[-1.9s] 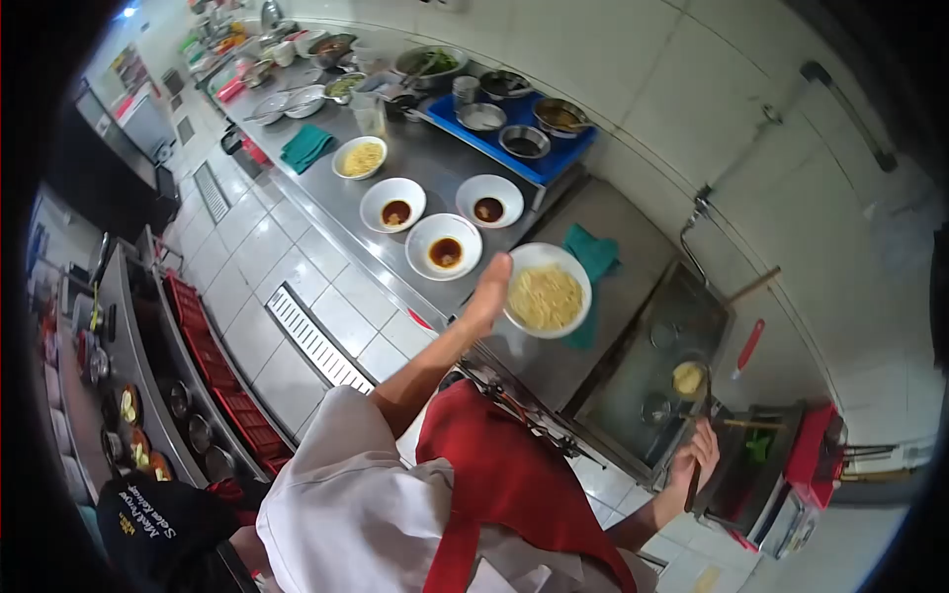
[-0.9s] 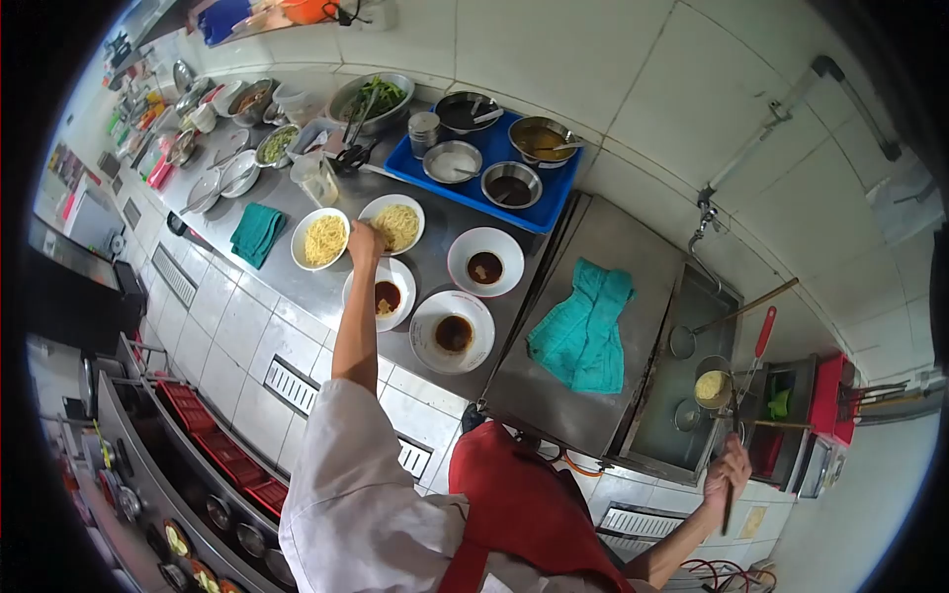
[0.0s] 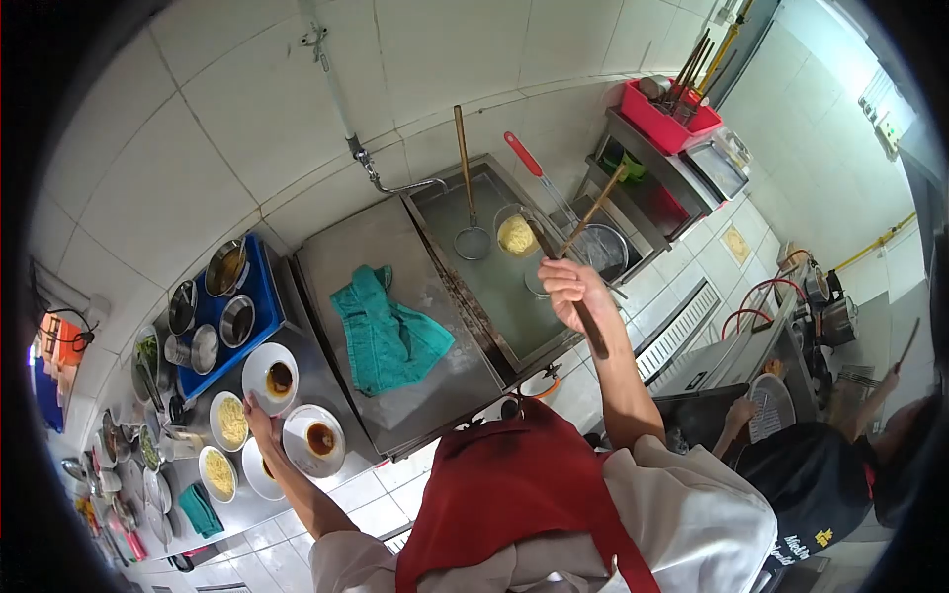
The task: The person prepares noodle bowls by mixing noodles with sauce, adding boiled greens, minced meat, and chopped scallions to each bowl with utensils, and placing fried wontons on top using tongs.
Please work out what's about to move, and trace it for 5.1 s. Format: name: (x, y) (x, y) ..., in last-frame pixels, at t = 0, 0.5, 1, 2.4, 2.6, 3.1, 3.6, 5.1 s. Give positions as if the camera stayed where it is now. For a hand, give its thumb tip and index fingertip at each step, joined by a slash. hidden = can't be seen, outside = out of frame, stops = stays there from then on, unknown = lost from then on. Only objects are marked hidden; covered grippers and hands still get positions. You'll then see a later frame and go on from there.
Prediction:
white mixing bowl: (271, 378) (452, 294) (499, 214) (259, 544) (221, 541) (205, 523) (197, 506) (196, 497)
long-handled noodle strainer: (517, 234) (508, 179) (493, 164) hidden hidden hidden hidden hidden
metal fork: hidden hidden hidden hidden hidden hidden (154, 453) (172, 499)
portion of yellow noodles: (516, 236) (505, 191) (493, 210) (263, 543) (224, 540) (208, 522) (199, 505) (171, 506)
left hand: (246, 392)/(250, 385) (406, 288)/(419, 283) (445, 197)/(473, 200) (247, 568)/(252, 550) (211, 561)/(217, 544) (197, 544)/(201, 529) (184, 521)/(191, 507) (160, 526)/(170, 522)
right hand: (551, 263)/(563, 271) (577, 294)/(559, 325) (532, 324)/(523, 350) (541, 196)/(544, 194) (513, 214)/(504, 208) (251, 392)/(255, 381) (161, 448)/(156, 445) (174, 499)/(171, 499)

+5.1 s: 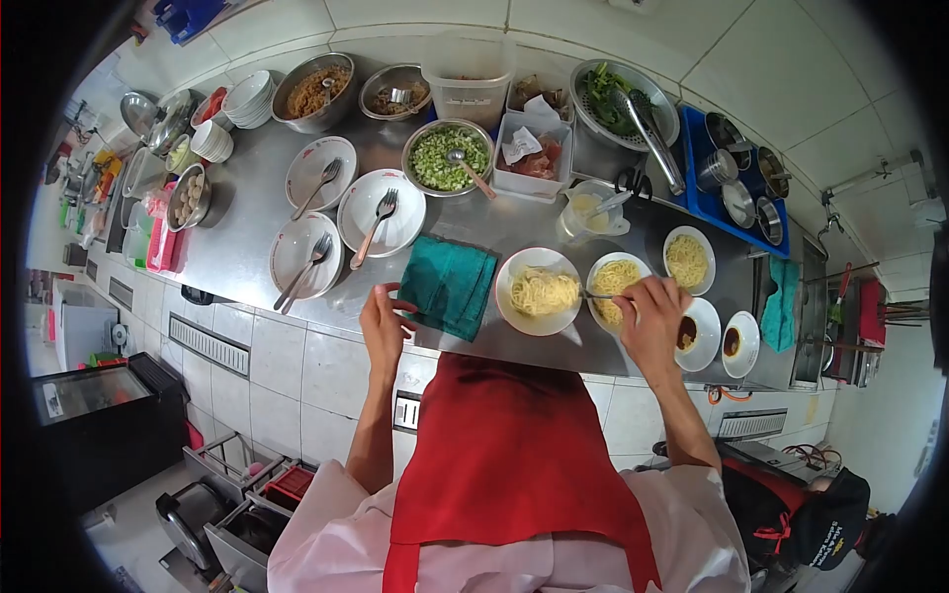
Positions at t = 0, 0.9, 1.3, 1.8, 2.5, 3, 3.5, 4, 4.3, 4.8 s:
metal fork: (596, 295) (565, 298) (591, 294) (590, 308) (590, 308) (586, 309) (567, 312) (560, 308) (585, 307) (565, 307)
folded teal cloth: (446, 286) (446, 286) (446, 286) (446, 286) (446, 286) (461, 285) (478, 246) stops
left hand: (381, 285)/(403, 286) (407, 419)/(404, 420) (397, 373)/(390, 374) (494, 270)/(513, 233) (389, 296)/(394, 276) (446, 316)/(448, 285) (462, 267)/(473, 243) (437, 301)/(440, 287) (460, 308)/(464, 294) (464, 300)/(465, 290)
right hand: (620, 302)/(627, 302) (592, 305)/(592, 303) (619, 310)/(622, 308) (600, 320)/(607, 320) (613, 328)/(613, 325) (604, 318)/(612, 321) (577, 314)/(584, 315) (586, 324)/(586, 321) (600, 320)/(602, 316) (579, 312)/(583, 316)

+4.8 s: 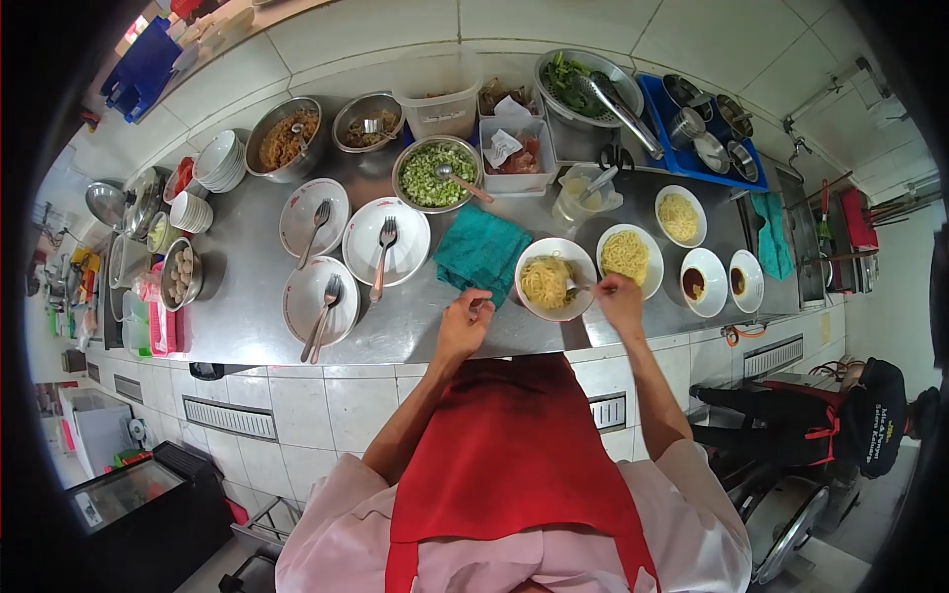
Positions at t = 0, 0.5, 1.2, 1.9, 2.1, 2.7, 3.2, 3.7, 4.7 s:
white mixing bowl: (556, 279) (556, 279) (556, 279) (556, 279) (556, 279) (563, 279) (562, 280) (532, 291) (351, 272)
metal fork: (583, 288) (588, 285) (579, 285) (585, 287) (616, 278) (610, 265) (586, 275) (579, 276) (376, 200)
portion of yellow noodles: (547, 282) (554, 281) (549, 282) (545, 281) (559, 278) (551, 280) (544, 283) (534, 286) (390, 235)
left hand: (488, 305)/(486, 295) (487, 302)/(486, 294) (484, 303)/(483, 298) (508, 291)/(505, 281) (509, 272)/(507, 267) (492, 305)/(491, 303) (524, 306)/(515, 293) (517, 309)/(499, 287) (338, 285)/(349, 285)
right hand: (597, 288)/(601, 291) (610, 289)/(610, 289) (600, 288)/(603, 285) (598, 290)/(604, 291) (634, 283)/(639, 283) (623, 264)/(627, 261) (602, 273)/(608, 270) (601, 270)/(605, 268) (407, 189)/(404, 188)

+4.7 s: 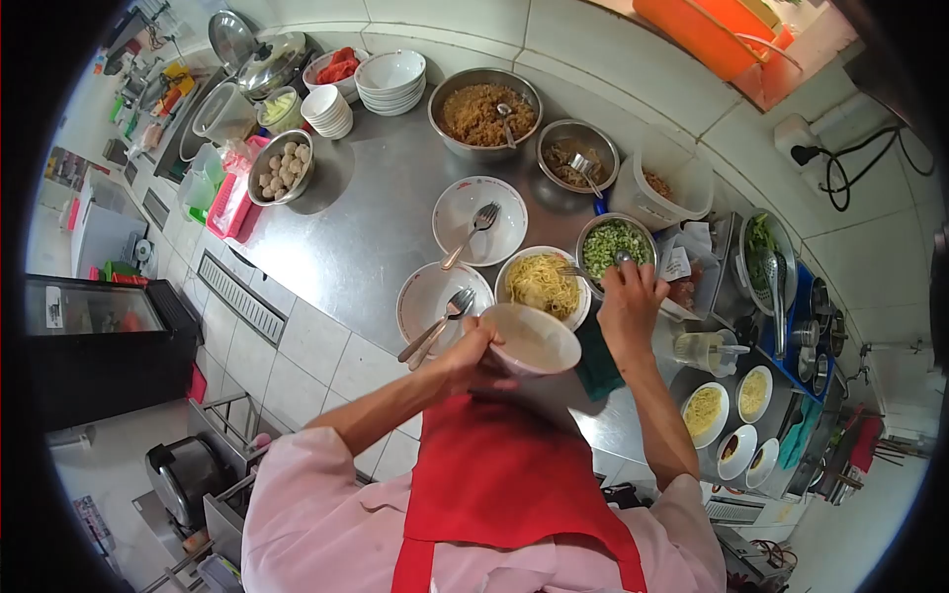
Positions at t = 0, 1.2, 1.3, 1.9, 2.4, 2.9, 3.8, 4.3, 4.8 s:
white mixing bowl: (755, 394) (755, 394) (755, 394) (755, 394) (755, 394) (755, 394) (742, 384) (745, 392) (667, 411)
white mixing bowl: (529, 339) (483, 290) (488, 270) (499, 320) (544, 411) (710, 434) (774, 405) (784, 413) (784, 413)
metal fork: (578, 273) (590, 292) (583, 299) (598, 298) (707, 407) (759, 468) (780, 440) (790, 425) hidden
portion of yellow noodles: (752, 394) (752, 394) (752, 394) (752, 394) (752, 394) (752, 394) (739, 385) (743, 391) (663, 409)
left hand: (499, 332)/(498, 326) (447, 284)/(445, 271) (449, 258)/(449, 253) (459, 320)/(453, 286) (525, 439)/(497, 402) (708, 437)/(704, 412) (746, 377)/(738, 357) (744, 385)/(740, 364) (650, 410)/(650, 396)
right hand: (613, 286)/(611, 283) (607, 314)/(613, 313) (601, 317)/(606, 317) (610, 308)/(610, 304) (631, 332)/(632, 326) (745, 476)/(732, 478) (781, 421)/(779, 425) (781, 440)/(771, 438) (726, 434)/(719, 415)

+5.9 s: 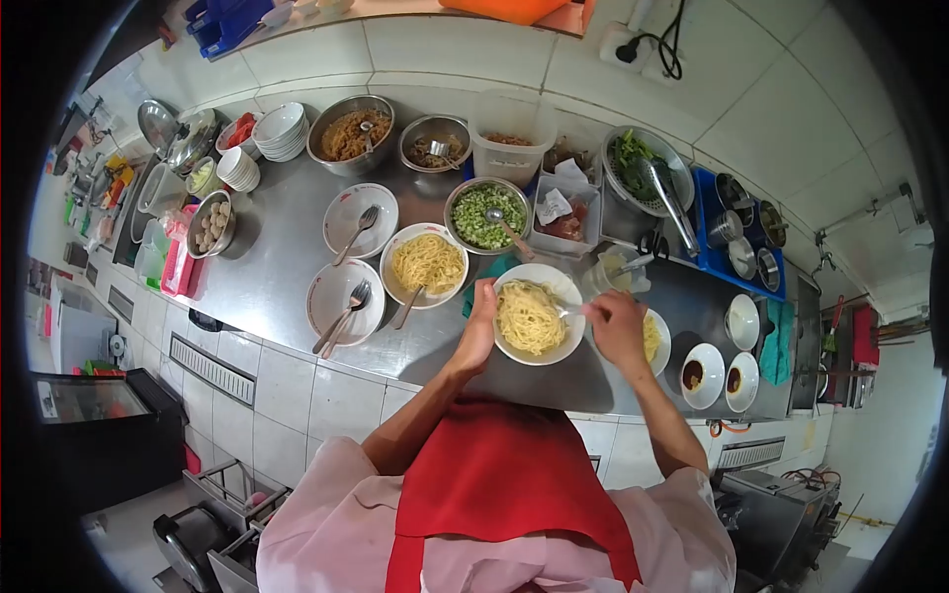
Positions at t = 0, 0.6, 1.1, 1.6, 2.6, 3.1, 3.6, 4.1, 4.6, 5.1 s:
white mixing bowl: (537, 314) (574, 340) (584, 337) (593, 334) (596, 327) (578, 326) (558, 318) (573, 325) (567, 334) (478, 304)
metal fork: (569, 308) (609, 340) (631, 340) (651, 333) (663, 320) (605, 309) (582, 314) (644, 318) (641, 330) (524, 279)
portion of yellow noodles: (531, 316) (568, 342) (577, 337) (585, 332) (587, 329) (566, 330) (550, 317) (569, 321) (562, 330) (486, 301)
left hand: (483, 285)/(505, 282) (533, 317)/(546, 311) unknown
right hand: (587, 306)/(597, 312) (621, 339)/(626, 340) (647, 342)/(651, 343) (659, 340)/(663, 342) (677, 320)/(681, 324) (626, 308)/(630, 314) (606, 316)/(612, 319) (672, 329)/(681, 332) (671, 332)/(678, 332) (544, 274)/(554, 279)

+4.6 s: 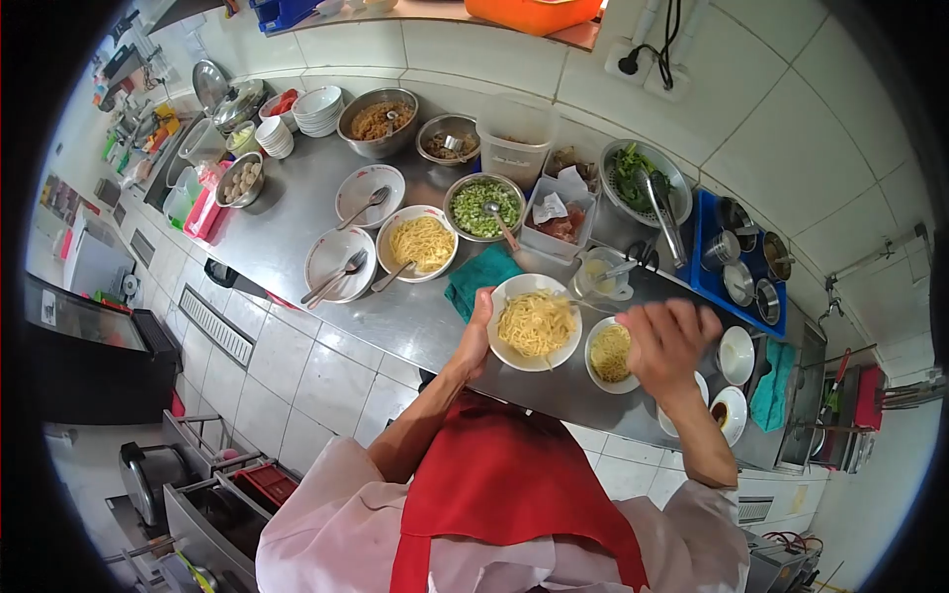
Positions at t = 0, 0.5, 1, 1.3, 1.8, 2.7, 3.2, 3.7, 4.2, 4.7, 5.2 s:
white mixing bowl: (534, 322) (447, 275) (369, 223) (347, 193) (357, 185) (287, 244) (302, 258) (312, 272) (315, 271) (321, 267) (350, 277)
metal fork: (590, 307) (485, 245) (397, 197) (349, 158) (370, 156) (364, 165) (373, 172) (381, 179) (378, 169) (369, 168) hidden
portion of yellow noodles: (535, 323) (458, 280) (380, 230) (359, 200) (364, 186) stops
left hand: (482, 289)/(506, 289) (393, 247)/(426, 248) (326, 205)/(351, 208) (310, 181)/(333, 186) (333, 173)/(336, 188) (251, 239)/(266, 246) (262, 252)/(277, 259) (271, 265)/(287, 271) (273, 262)/(290, 269) (281, 259)/(297, 265) (309, 266)/(322, 273)
right hand: (623, 313)/(632, 315) (501, 241)/(512, 248) (406, 193)/(416, 200) (362, 151)/(370, 151) (381, 149)/(388, 147) (374, 163)/(377, 164) (371, 158)/(374, 159) (390, 171)/(395, 173) (388, 162)/(393, 163) (379, 165)/(385, 166) (351, 176)/(357, 174)

